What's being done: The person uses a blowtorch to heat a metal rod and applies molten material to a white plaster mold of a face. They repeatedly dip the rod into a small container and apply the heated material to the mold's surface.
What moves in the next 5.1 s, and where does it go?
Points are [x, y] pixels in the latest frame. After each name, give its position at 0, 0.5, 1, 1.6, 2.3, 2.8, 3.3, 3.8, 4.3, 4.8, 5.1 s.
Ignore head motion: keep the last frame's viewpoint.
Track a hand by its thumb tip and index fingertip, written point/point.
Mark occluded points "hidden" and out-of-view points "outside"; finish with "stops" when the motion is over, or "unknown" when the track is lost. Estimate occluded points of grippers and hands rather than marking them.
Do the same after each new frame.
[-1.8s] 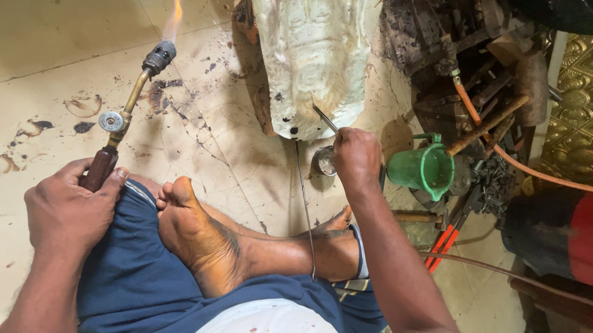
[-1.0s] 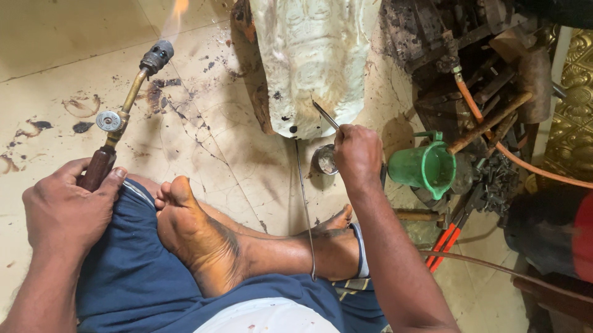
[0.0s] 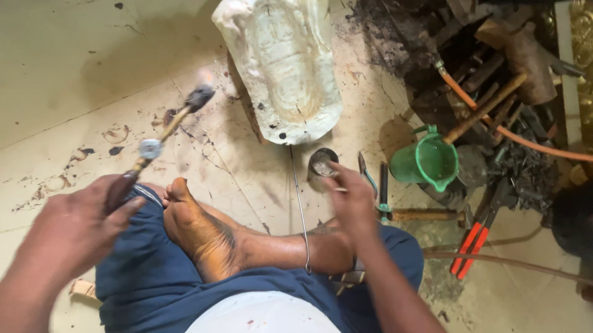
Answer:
brass blowtorch with brown handle: [150, 154] [236, 179] [242, 178] [241, 179] [236, 174] [240, 178] stops
metal tweezers: [352, 183] [335, 202] stops
left hand: [139, 204]/[125, 183] [216, 217]/[198, 206] [221, 217]/[204, 203] [219, 217]/[203, 205] [215, 212]/[199, 200] [216, 215]/[202, 203] stops
right hand: [327, 185]/[333, 168] [227, 158]/[237, 163] [234, 167]/[238, 148] [233, 173]/[236, 150] [220, 177]/[239, 153] [231, 176]/[246, 166] [232, 176]/[245, 164] [227, 180]/[244, 159] [228, 179]/[244, 162] [231, 177]/[243, 175] [230, 177]/[242, 173]

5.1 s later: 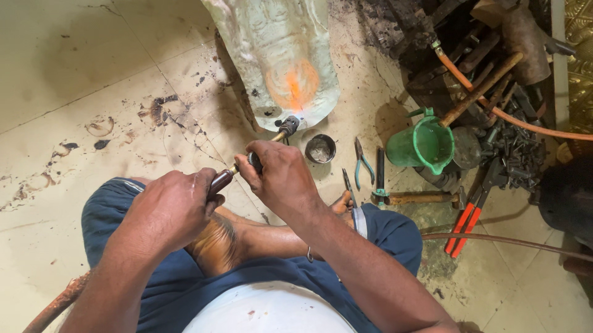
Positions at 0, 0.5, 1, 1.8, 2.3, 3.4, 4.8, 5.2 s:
brass blowtorch with brown handle: [246, 161] [246, 159] [245, 160] [238, 155] stops
long thin metal rod: hidden hidden hidden [297, 197] hidden [387, 114] [390, 116] [385, 111]
left hand: [220, 199]/[207, 187] [217, 201]/[207, 183] [217, 201]/[208, 182] [211, 198]/[203, 185] stops
right hand: [237, 159]/[250, 155] [234, 157]/[250, 147] [237, 158]/[249, 150] [298, 219]/[305, 190] [405, 229]/[401, 215] [424, 132]/[398, 118] [424, 135]/[400, 120] [411, 127]/[389, 112]

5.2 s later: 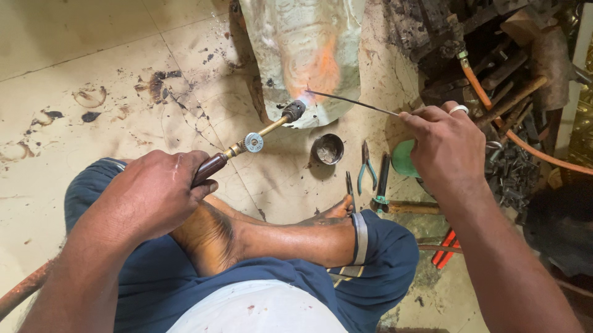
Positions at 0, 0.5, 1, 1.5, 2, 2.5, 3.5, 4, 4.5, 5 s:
long thin metal rod: [397, 115] [404, 118] [344, 110] [262, 100] [264, 97] [264, 95] [420, 136] [398, 119] [402, 115] [408, 117]
right hand: [424, 134]/[403, 116] [434, 135]/[414, 122] [357, 171]/[345, 145] [244, 154]/[253, 132] [249, 154]/[257, 137] [248, 152]/[257, 136] [443, 156]/[438, 143] [420, 134]/[409, 123] [427, 128]/[410, 120] [434, 128]/[416, 120]

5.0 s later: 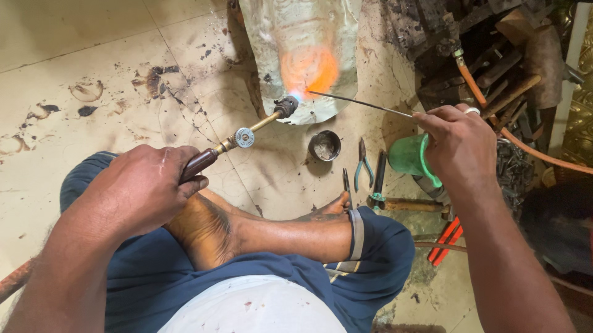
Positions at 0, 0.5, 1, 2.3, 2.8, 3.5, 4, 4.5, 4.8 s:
long thin metal rod: [406, 115] [407, 114] [411, 115] [408, 114] [410, 116] [410, 114] [409, 114] [413, 117] [432, 126]
right hand: [432, 126]/[414, 118] [434, 124]/[412, 114] [433, 125]/[417, 115] [428, 126]/[417, 118] [429, 130]/[417, 120] [432, 127]/[418, 118] [428, 126]/[416, 118] [431, 126]/[420, 119] [462, 150]/[465, 136]

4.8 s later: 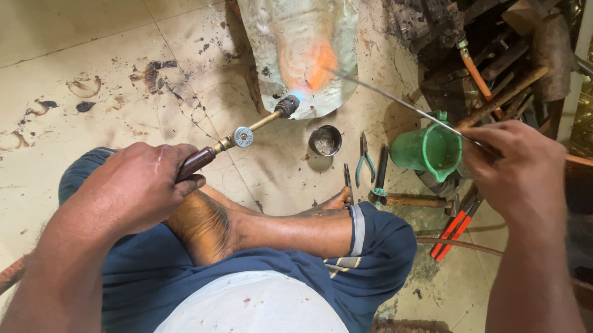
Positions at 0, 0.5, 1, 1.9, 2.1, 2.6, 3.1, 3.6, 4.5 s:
long thin metal rod: [435, 120] [461, 122] [449, 120] [427, 100] [425, 100] [427, 100] [427, 104] [423, 110] [405, 119]
right hand: [466, 145]/[470, 131] [517, 172]/[521, 164] [519, 144]/[513, 138] [467, 108]/[456, 109] [465, 106]/[455, 110] [469, 107]/[462, 111] [465, 109]/[461, 110] [469, 127]/[465, 122] [447, 140]/[445, 128]

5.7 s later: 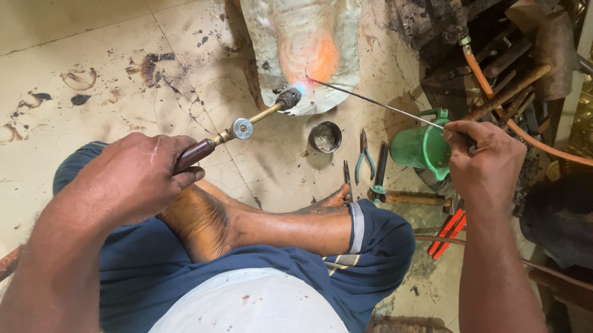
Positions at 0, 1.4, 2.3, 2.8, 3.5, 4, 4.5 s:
long thin metal rod: [408, 114] [429, 114] [427, 112] [430, 107] [428, 113] stops
right hand: [453, 133]/[450, 124] [475, 132]/[472, 129] [469, 131]/[465, 129] [488, 130]/[490, 123] [468, 128]/[467, 123] stops

